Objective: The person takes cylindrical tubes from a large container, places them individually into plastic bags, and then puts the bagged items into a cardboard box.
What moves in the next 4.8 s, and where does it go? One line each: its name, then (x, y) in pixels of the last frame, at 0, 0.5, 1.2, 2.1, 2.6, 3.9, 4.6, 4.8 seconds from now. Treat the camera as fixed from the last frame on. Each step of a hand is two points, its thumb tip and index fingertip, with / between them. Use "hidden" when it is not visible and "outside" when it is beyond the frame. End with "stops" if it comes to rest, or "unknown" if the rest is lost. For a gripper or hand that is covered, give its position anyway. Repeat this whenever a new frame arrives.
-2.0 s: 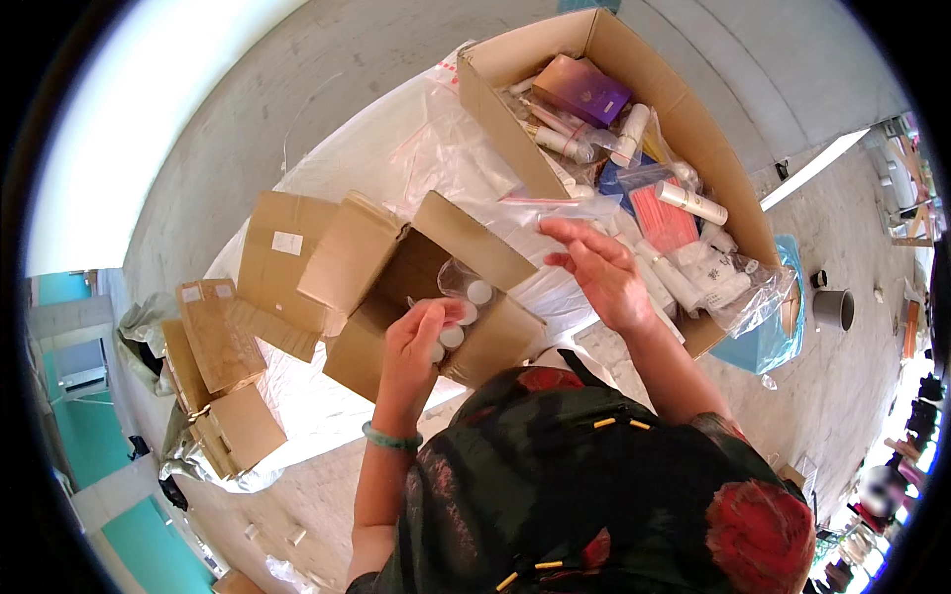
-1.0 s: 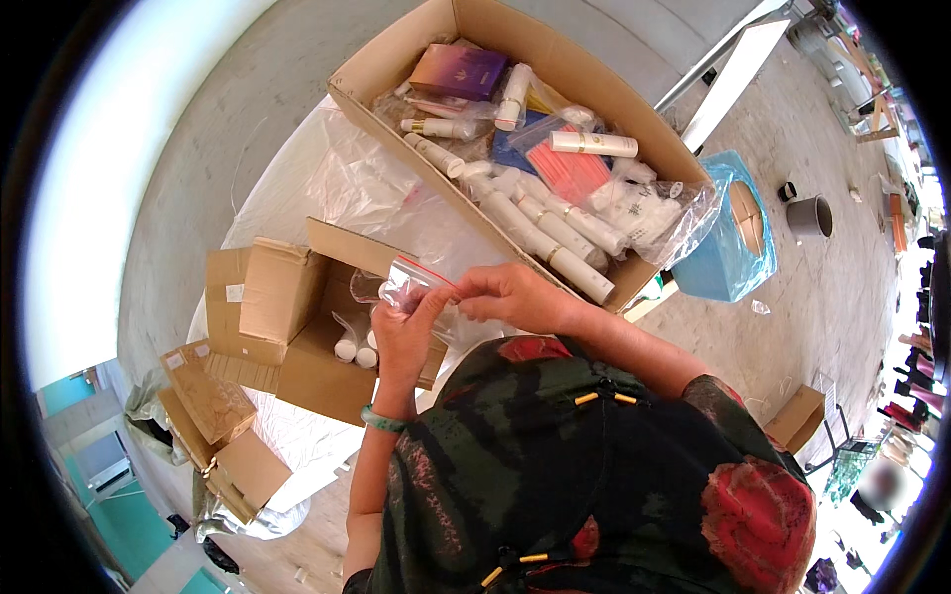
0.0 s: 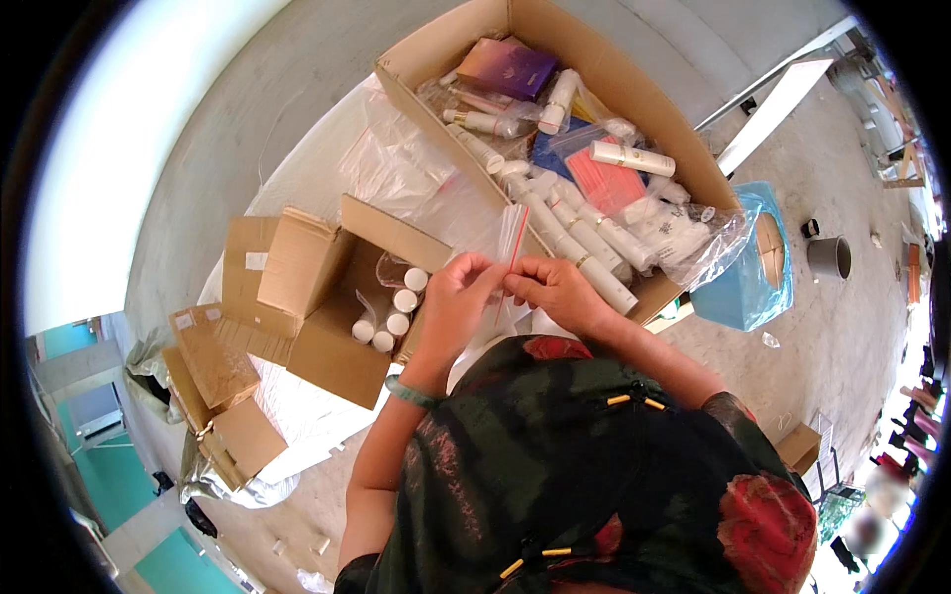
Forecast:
clear zip bag with red seal: (508, 260) (513, 259) (559, 259) (538, 305) (507, 268) (529, 295) stops
white tube with gold band: (575, 252) (575, 252) (575, 252) (575, 252) (575, 249) (614, 246) (584, 262) (577, 262)
left hand: (499, 266)/(501, 271) (502, 277)/(505, 272) (552, 286)/(555, 285) (511, 304)/(522, 297) (483, 282)/(490, 248) (521, 286)/(534, 246) (533, 286)/(543, 244) (532, 284)/(545, 240)
right hand: (505, 282)/(504, 291) (513, 275)/(512, 281) (561, 275)/(562, 282) (553, 333)/(557, 336) (600, 292)/(607, 277) (550, 289)/(556, 242) stops

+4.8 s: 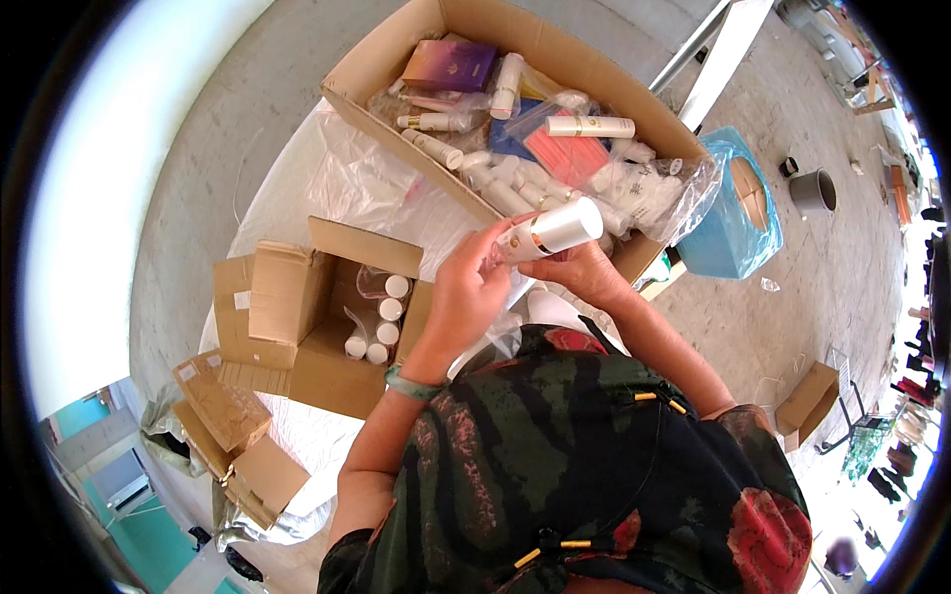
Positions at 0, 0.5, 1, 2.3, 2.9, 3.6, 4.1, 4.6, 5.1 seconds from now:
clear zip bag with red seal: (502, 275) (495, 280) (514, 277) (523, 273) (518, 282) (422, 280) (406, 285) (420, 280) (440, 278)
white tube with gold band: (542, 236) (546, 243) (548, 263) (534, 254) (526, 262) (424, 302) (417, 312) (428, 311) (446, 305)
left hand: (505, 268)/(509, 222) (493, 267)/(495, 222) (507, 275)/(509, 234) (494, 270)/(496, 236) (488, 269)/(484, 226) (404, 351)/(375, 295) (342, 307)/(380, 304) (355, 296)/(391, 307) (384, 290)/(417, 294)
right hand: (523, 272)/(520, 226) (530, 273)/(523, 226) (525, 289)/(524, 245) (568, 244)/(552, 214) (570, 279)/(535, 223) (478, 229)/(478, 221) (475, 234)/(468, 230) (473, 212)/(467, 217) (486, 196)/(480, 205)

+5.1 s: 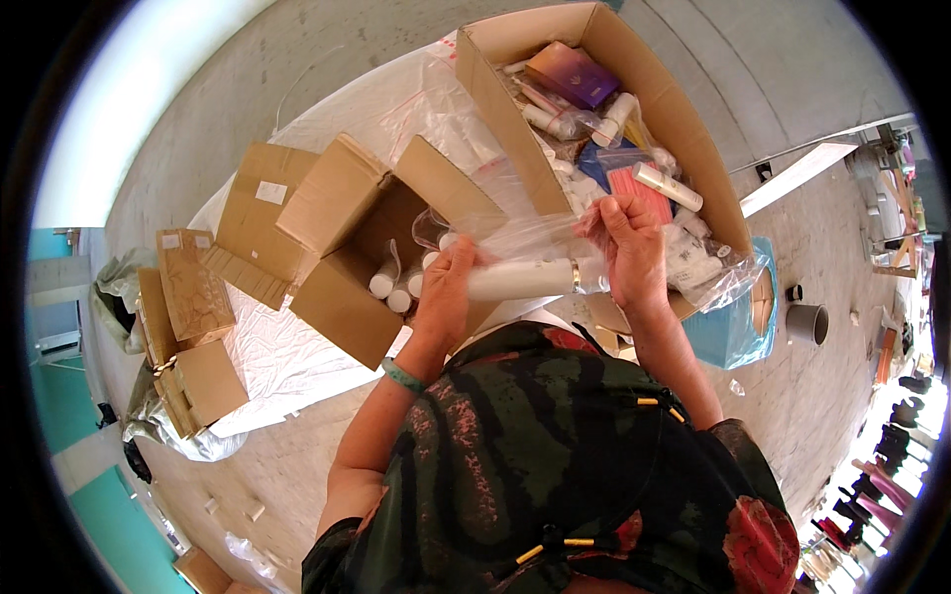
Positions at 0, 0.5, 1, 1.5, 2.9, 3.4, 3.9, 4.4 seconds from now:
clear zip bag with red seal: (528, 252) (540, 253) (518, 238) (513, 237) (473, 258) (421, 226) (387, 229) (384, 235)
white tube with gold band: (535, 278) (539, 275) (521, 266) (520, 263) (477, 264) (423, 232) (389, 234) (385, 238)
left hand: (462, 240)/(487, 258) (485, 268)/(487, 244) (456, 248)/(468, 239) (437, 240)/(456, 233) (395, 264)/(395, 247) (390, 271)/(387, 259) (416, 265)/(396, 257) (390, 261)/(387, 248)
right hand: (608, 202)/(598, 207) (645, 190)/(634, 190) (580, 242)/(565, 246) (592, 226)/(570, 237) (544, 256)/(541, 218) (471, 229)/(473, 192) (429, 235)/(426, 199) (421, 241)/(412, 209)

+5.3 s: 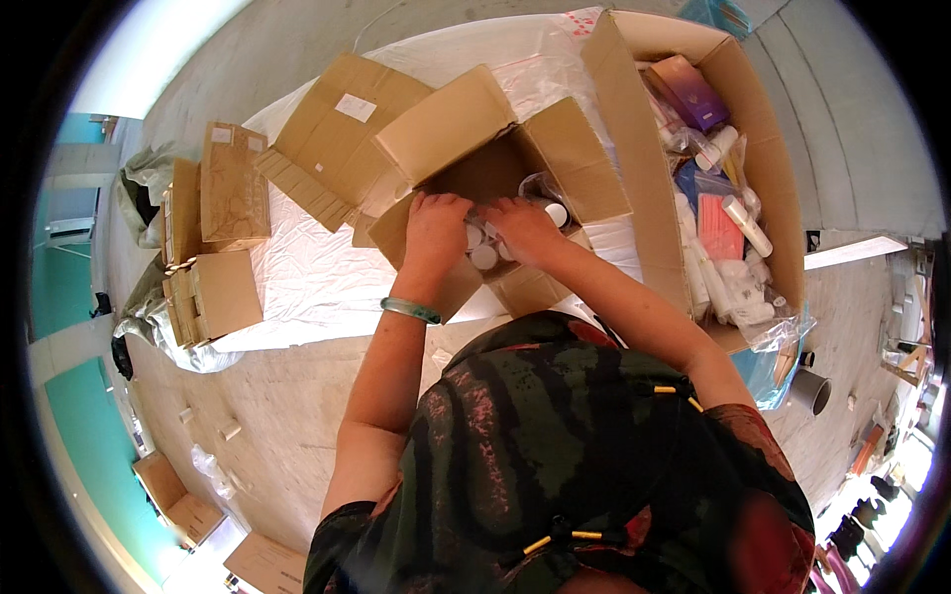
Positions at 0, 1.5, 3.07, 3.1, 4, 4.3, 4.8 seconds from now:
clear zip bag with red seal: (474, 230) hidden (504, 212) stops
white tube with gold band: (473, 236) hidden (543, 221) stops
clear zip bag with red seal: hidden hidden (787, 282) (785, 274) (690, 252) (681, 249) (684, 225)
left hand: (458, 217)/(468, 205) (599, 222)/(607, 215) (658, 267)/(658, 268) (664, 269)/(663, 271) (696, 178)/(686, 193) (686, 218)/(676, 222) (674, 184)/(674, 178)
right hand: (507, 234)/(489, 212) (625, 292)/(621, 276) (806, 303)/(809, 292) (804, 305)/(808, 294) (680, 323)/(676, 314) (686, 321)/(682, 309) (689, 284)/(691, 265)

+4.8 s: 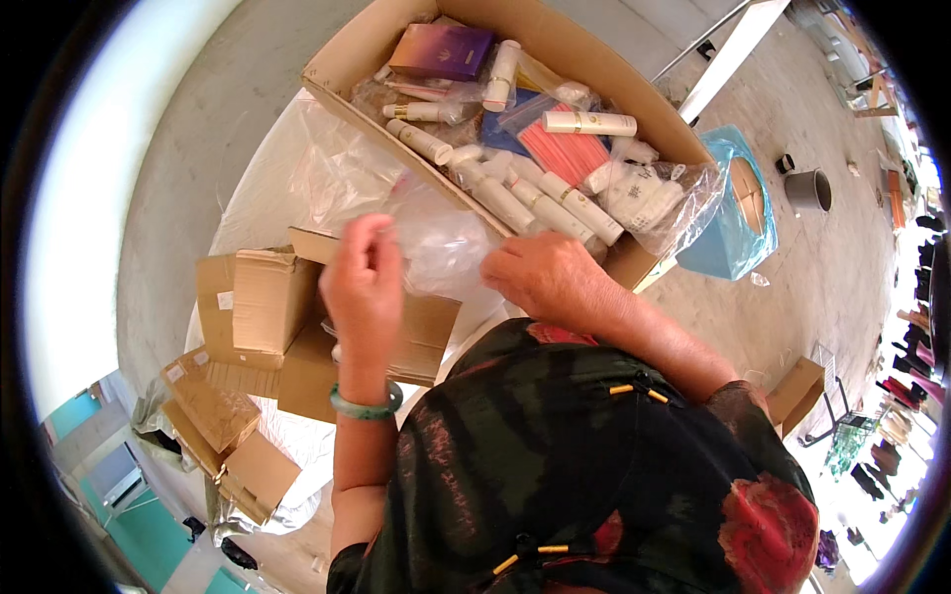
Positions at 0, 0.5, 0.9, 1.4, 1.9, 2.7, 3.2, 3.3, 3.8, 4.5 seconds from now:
clear zip bag with red seal: (438, 249) (441, 255) (435, 245) (454, 254) (434, 294) (435, 257) (415, 292) (401, 294) (365, 323) (344, 333)
white tube with gold band: (582, 208) (565, 198) (573, 196) (478, 205) (435, 267) (449, 271) (426, 307) (415, 307) (385, 336) (370, 356)
left hand: (389, 233)/(386, 228) (413, 260)/(416, 236) (422, 264)/(411, 229) (437, 265)/(433, 222) (421, 289)/(413, 242) (397, 304)/(376, 262) (372, 320)/(373, 306) (357, 319)/(358, 309) (344, 360)/(349, 341) (335, 364)/(341, 352)
right hand: (498, 288)/(488, 268) (565, 208)/(568, 182) (556, 189)/(556, 158) (478, 240)/(482, 168) (457, 279)/(442, 205) (487, 219)/(490, 218) (452, 245)/(453, 248) (444, 247)/(444, 252) (416, 268)/(413, 279) (381, 269)/(378, 237)

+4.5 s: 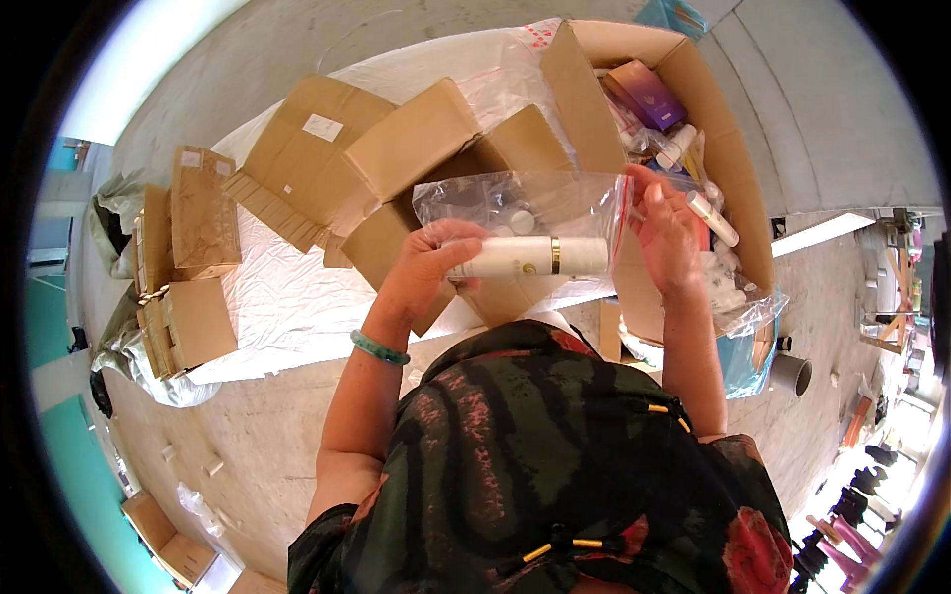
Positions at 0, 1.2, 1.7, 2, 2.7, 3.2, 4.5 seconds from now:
clear zip bag with red seal: (520, 220) (517, 223) (530, 270) (536, 249) (534, 168) (500, 208) (510, 192)
white tube with gold band: (528, 257) (520, 239) (532, 277) (538, 255) (536, 176) (503, 220) (506, 203)
left hand: (473, 243)/(482, 237) (446, 231)/(455, 209) (477, 296)/(482, 271) (485, 258)/(487, 249) (502, 227)/(510, 218) (492, 241)/(502, 224) (456, 210)/(458, 192)
right hand: (633, 196)/(617, 176) (580, 251)/(584, 223) (590, 254)/(592, 243) (593, 241)/(594, 223) (567, 179)/(574, 158) (506, 217)/(505, 207) (656, 242)/(657, 230)

